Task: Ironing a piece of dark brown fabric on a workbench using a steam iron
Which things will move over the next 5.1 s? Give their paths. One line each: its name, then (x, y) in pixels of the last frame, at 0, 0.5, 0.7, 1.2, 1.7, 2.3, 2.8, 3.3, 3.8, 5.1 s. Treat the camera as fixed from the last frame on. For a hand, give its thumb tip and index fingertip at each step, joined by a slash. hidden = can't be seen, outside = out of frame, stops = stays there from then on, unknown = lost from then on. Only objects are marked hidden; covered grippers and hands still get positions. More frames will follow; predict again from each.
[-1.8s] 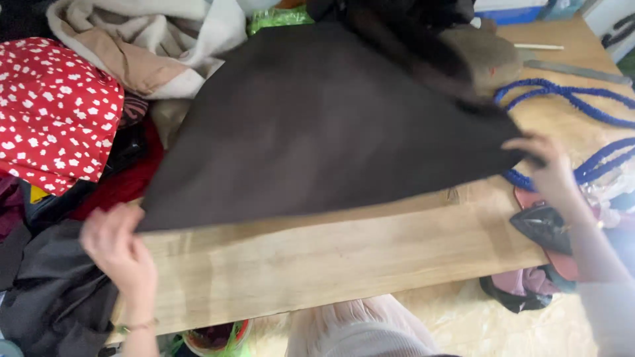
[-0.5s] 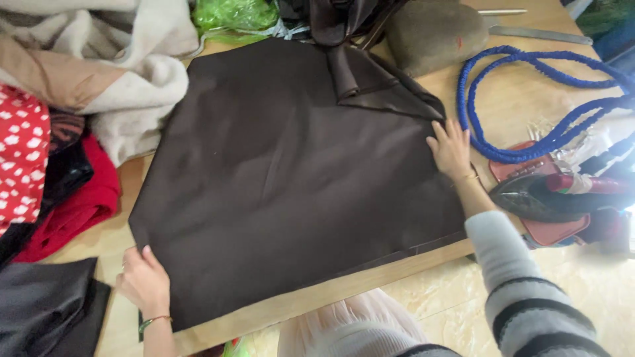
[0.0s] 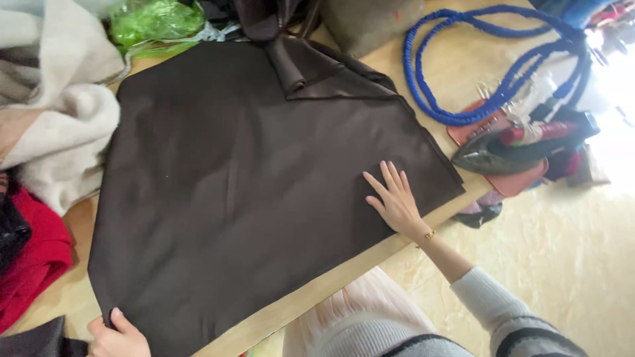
steam iron with blue hose: (521, 146) (521, 146) (521, 146) (504, 163) (387, 185) (379, 188) (370, 193) (346, 202) (378, 231) (437, 176)
left hand: (114, 310)/(103, 320) (213, 285)/(185, 273) (351, 262)/(336, 233) (404, 252)/(393, 229) (405, 249)/(395, 236) (401, 249)/(394, 240) (401, 249)/(393, 244) (399, 249)/(393, 249) (395, 253)/(394, 254) (404, 244)/(396, 230)
right hand: (369, 196)/(367, 173) (475, 174)/(499, 148) (523, 154)/(544, 119) (498, 144)/(509, 134) (362, 190)/(370, 166) (347, 198)/(360, 173) (336, 203)/(350, 179) (318, 216)/(326, 188) (354, 248)/(361, 219) (407, 192)/(425, 166)

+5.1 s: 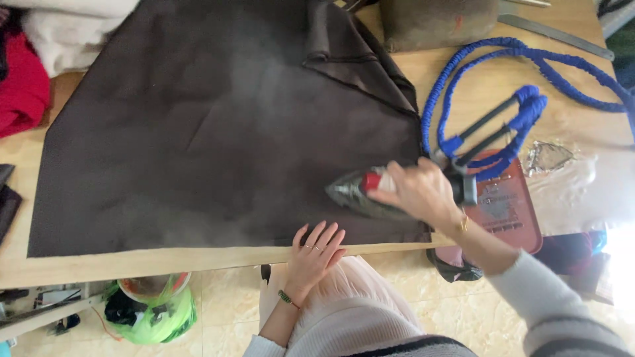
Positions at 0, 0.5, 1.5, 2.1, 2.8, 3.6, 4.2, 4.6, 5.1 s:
steam iron with blue hose: (395, 191) (385, 118) (407, 211) (394, 210) (248, 135) (198, 182) (181, 184) (194, 179) (205, 105)
left hand: (344, 249)/(344, 233) (344, 250)/(340, 236) (331, 251)/(330, 246) (329, 257)/(329, 247) (316, 270)/(317, 267) (140, 251)/(118, 233) (56, 240)/(29, 230) (57, 217)/(52, 215) (75, 130)/(62, 128)
right hand: (368, 199)/(398, 182) (354, 109)/(385, 96) (377, 220)/(404, 202) (365, 214)/(386, 191) (203, 131)/(237, 113) (163, 186)/(195, 166) (148, 181)/(183, 168) (164, 176)/(196, 164) (167, 94)/(205, 85)

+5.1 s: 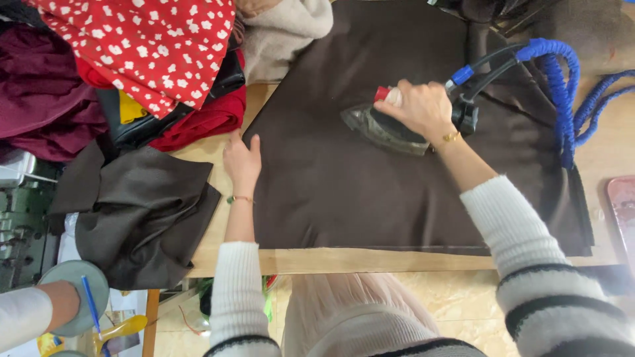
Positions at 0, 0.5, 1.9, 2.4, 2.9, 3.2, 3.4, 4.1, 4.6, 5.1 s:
steam iron with blue hose: (407, 121) (427, 218) (404, 89) (407, 115) (409, 149) (392, 208) (369, 193) (326, 128) (352, 202) (333, 144)
left hand: (255, 136)/(241, 133) (297, 96)/(285, 117) (295, 185)/(278, 165) (267, 219)/(245, 202) (254, 226)/(236, 212) (254, 226)/(239, 214) (253, 226)/(239, 214) (247, 225)/(233, 216) stops
right hand: (375, 109)/(406, 103) (396, 230)/(424, 212) (371, 76)/(400, 68) (376, 97)/(408, 93) (379, 129)/(411, 130) (362, 202)/(380, 176) (337, 185)/(365, 176) (288, 117)/(320, 107) (320, 197)/(347, 184) (297, 136)/(327, 123)

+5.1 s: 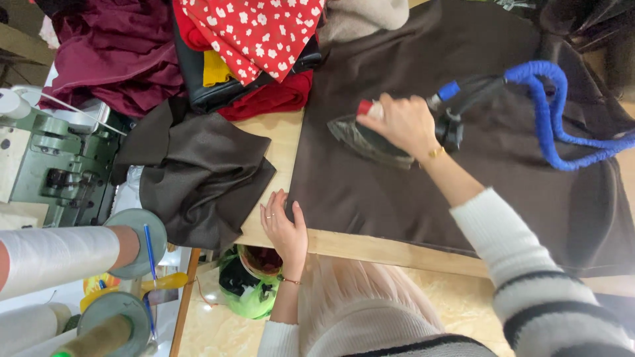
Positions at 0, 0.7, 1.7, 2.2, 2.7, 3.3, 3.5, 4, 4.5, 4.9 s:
steam iron with blue hose: (392, 134) (391, 206) (387, 197) (363, 191) (354, 198) (359, 198) (383, 215) (352, 205) (354, 195) (365, 135)
left hand: (295, 203)/(282, 192) (287, 205)/(280, 193) (265, 209)/(268, 207) stops
right hand: (358, 121)/(388, 113) (358, 215)/(379, 195) (357, 200)/(376, 182) (332, 201)/(353, 180) (324, 211)/(343, 188) (330, 208)/(349, 189) (353, 226)/(372, 204) (322, 217)/(343, 196) (321, 201)/(346, 184) (330, 127)/(359, 115)

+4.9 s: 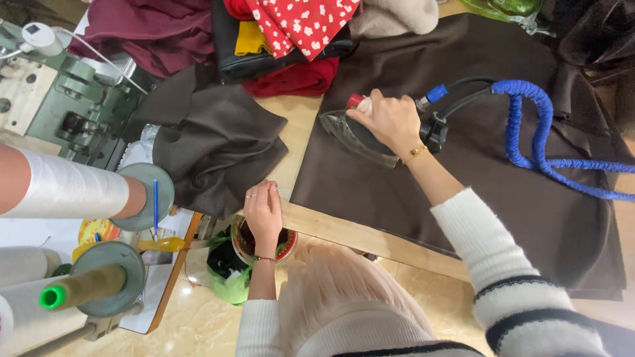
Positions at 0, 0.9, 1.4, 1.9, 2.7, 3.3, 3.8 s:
steam iron with blue hose: (380, 129) (392, 136) (414, 133) (411, 202) (399, 207) (435, 143) (458, 226)
left hand: (273, 185)/(275, 186) (329, 203)/(326, 193) (327, 203)/(326, 197) (323, 205)/(328, 198) (317, 208)/(323, 198) (330, 205)/(332, 196) (375, 216)/(373, 201)
right hand: (348, 116)/(377, 109) (361, 129)/(389, 118) (386, 123)/(413, 114) (380, 203)/(405, 190) (367, 213)/(392, 197) (407, 137)/(433, 122) (423, 217)/(457, 213)

